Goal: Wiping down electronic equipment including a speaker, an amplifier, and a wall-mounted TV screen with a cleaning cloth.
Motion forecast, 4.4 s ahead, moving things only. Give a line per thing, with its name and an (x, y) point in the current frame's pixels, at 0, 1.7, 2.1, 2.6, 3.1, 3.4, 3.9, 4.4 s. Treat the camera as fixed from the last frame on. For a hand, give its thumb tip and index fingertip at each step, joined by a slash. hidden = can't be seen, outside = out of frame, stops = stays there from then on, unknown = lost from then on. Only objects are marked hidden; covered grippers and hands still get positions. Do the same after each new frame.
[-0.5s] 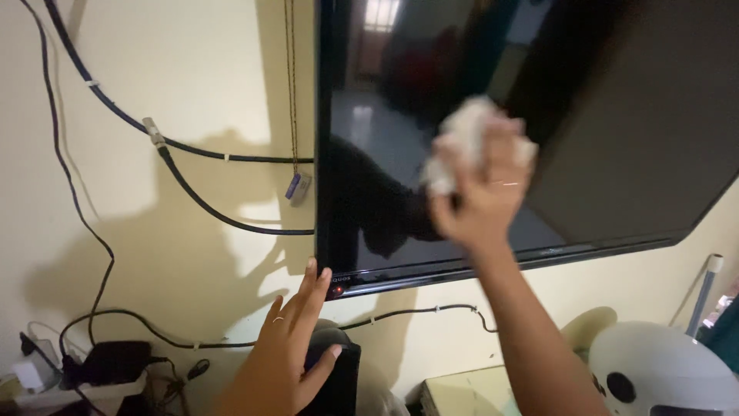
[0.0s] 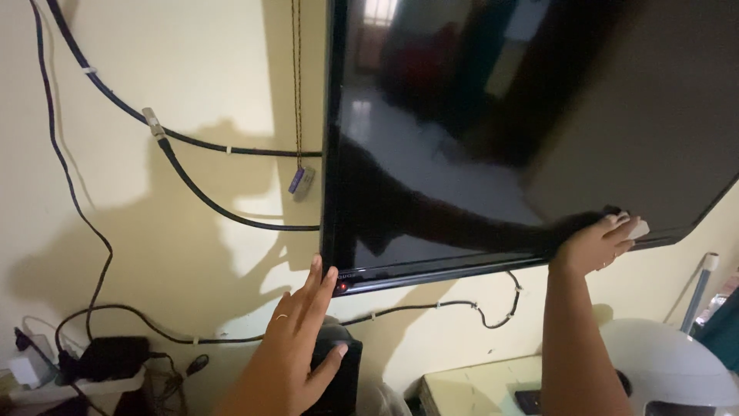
white cleaning cloth: (629, 228) hidden (455, 85) (458, 92) outside outside (361, 195) outside
right hand: (614, 220)/(636, 214) (405, 317)/(430, 283) (364, 332)/(375, 304) (361, 302)/(361, 283) outside (343, 36)/outside (362, 244)/(341, 208) (379, 33)/outside

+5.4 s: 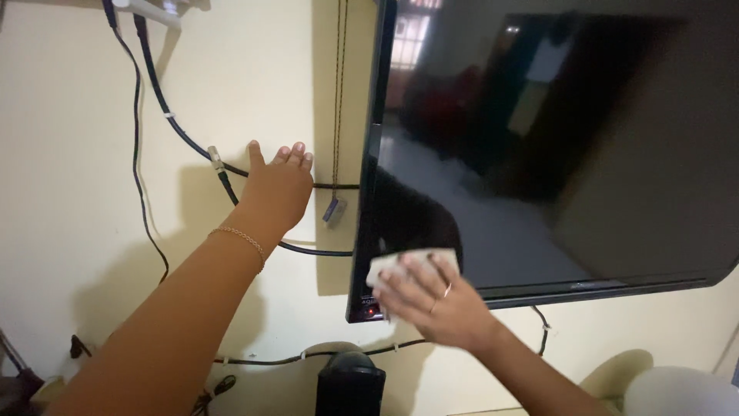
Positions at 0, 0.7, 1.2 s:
white cleaning cloth: (412, 275) (454, 24) (721, 110)
left hand: (291, 183)/(306, 154) (288, 174)/(294, 167) (287, 180)/(302, 160)
right hand: (407, 301)/(377, 289) (407, 54)/outside (677, 123)/(728, 89)

